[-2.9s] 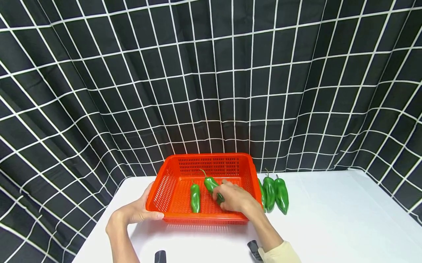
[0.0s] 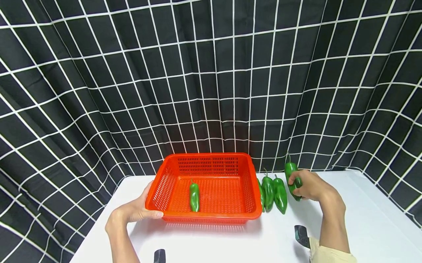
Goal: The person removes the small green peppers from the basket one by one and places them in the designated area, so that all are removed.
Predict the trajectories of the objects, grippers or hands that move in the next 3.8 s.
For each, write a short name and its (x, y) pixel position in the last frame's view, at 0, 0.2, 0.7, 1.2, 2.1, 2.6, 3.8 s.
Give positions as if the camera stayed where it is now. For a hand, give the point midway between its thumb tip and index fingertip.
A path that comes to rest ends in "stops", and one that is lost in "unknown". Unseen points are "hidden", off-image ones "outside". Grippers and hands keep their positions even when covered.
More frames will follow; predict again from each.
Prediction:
small green pepper: (293, 180) (293, 184) (292, 191) (291, 193) (293, 196) stops
right hand: (297, 189) (298, 193) (297, 200) (299, 200) (302, 196) (285, 190) (207, 191)

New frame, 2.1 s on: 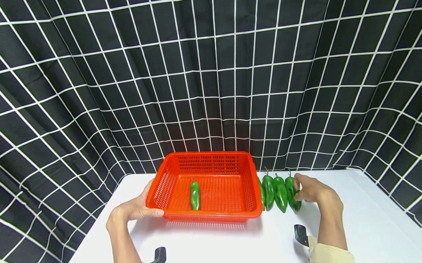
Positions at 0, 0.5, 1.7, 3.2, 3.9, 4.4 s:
small green pepper: (195, 196) (195, 196) (195, 196) (207, 193) (205, 193) (205, 189)
right hand: (303, 195) (285, 189) (207, 190) (216, 207) (213, 207) (212, 203)

